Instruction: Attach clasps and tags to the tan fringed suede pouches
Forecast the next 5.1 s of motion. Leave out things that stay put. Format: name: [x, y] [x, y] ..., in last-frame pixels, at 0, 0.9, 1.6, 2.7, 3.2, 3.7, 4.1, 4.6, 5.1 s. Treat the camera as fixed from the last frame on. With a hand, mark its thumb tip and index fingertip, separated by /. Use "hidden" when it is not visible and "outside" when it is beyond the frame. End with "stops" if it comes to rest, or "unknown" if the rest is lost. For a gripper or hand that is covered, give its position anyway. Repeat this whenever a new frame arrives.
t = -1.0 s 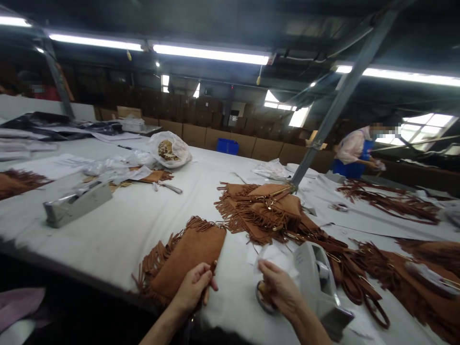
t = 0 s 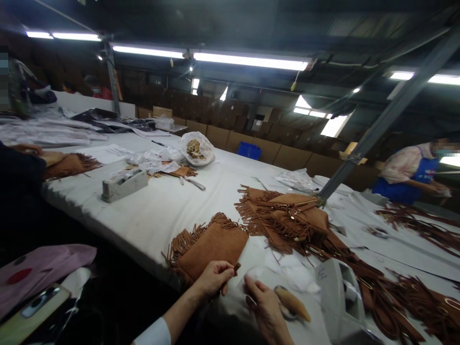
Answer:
tan fringed suede pouch: [212, 249] [211, 250] [211, 251] [210, 255] [210, 253] [210, 246] [215, 276] stops
small white tissue paper piece: [251, 276] [245, 272] [238, 282] [233, 310] [208, 327] [191, 291] [162, 327] [159, 313] [161, 309]
left hand: [237, 267]/[236, 276] [238, 273]/[234, 284] [230, 290]/[228, 277] [207, 280]/[221, 310] [218, 296]/[218, 313] [199, 286]/[196, 297] [177, 302]/[176, 305] [171, 288]/[174, 294] [174, 283]/[170, 293]
right hand: [244, 275]/[245, 284] [248, 267]/[245, 270] [234, 279]/[232, 286] [227, 308]/[222, 294] [222, 313]/[215, 293] [220, 268]/[209, 256] [199, 288]/[194, 276] [178, 296]/[176, 298] unknown

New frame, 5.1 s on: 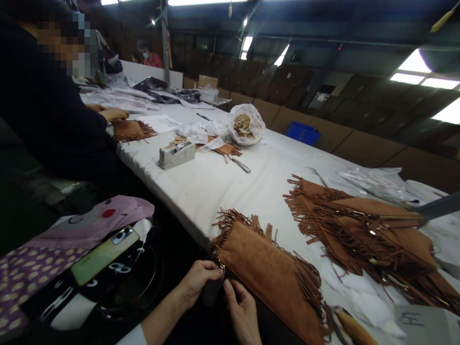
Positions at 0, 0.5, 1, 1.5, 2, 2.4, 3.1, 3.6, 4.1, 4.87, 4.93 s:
tan fringed suede pouch: [268, 276] [265, 271] [264, 270] [264, 269] [264, 267] stops
small white tissue paper piece: [213, 287] [204, 285] [209, 283] [210, 280] [210, 277] [212, 275] [208, 275] [207, 275] [208, 268] [216, 269] [217, 270]
left hand: [226, 269]/[220, 275] [216, 266]/[218, 277] [218, 261]/[216, 272] [213, 257]/[216, 266] [217, 266]/[219, 272] [217, 263]/[217, 269] [214, 263]/[213, 283] [212, 260]/[214, 274] [216, 268]/[216, 266] [212, 270]/[219, 271] [211, 275]/[220, 270]

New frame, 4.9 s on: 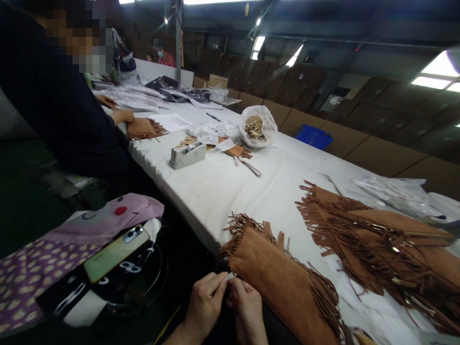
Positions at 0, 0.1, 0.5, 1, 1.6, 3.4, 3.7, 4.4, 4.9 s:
tan fringed suede pouch: [277, 281] [277, 281] [278, 281] [281, 284] [283, 287] [287, 293] [285, 290] stops
small white tissue paper piece: [229, 279] [230, 281] [227, 280] [217, 293] [231, 290] [228, 290] [228, 287] stops
left hand: [225, 280]/[232, 281] [224, 286]/[233, 280] [223, 287]/[234, 274] [207, 272]/[208, 263] [235, 289]/[228, 301] [231, 284]/[231, 297] [231, 287]/[231, 289] [227, 289]/[232, 287] [231, 286]/[232, 288]
right hand: [228, 274]/[230, 288] [228, 275]/[231, 290] [231, 276]/[227, 283] [231, 275]/[228, 287] [280, 301]/[269, 314] unknown

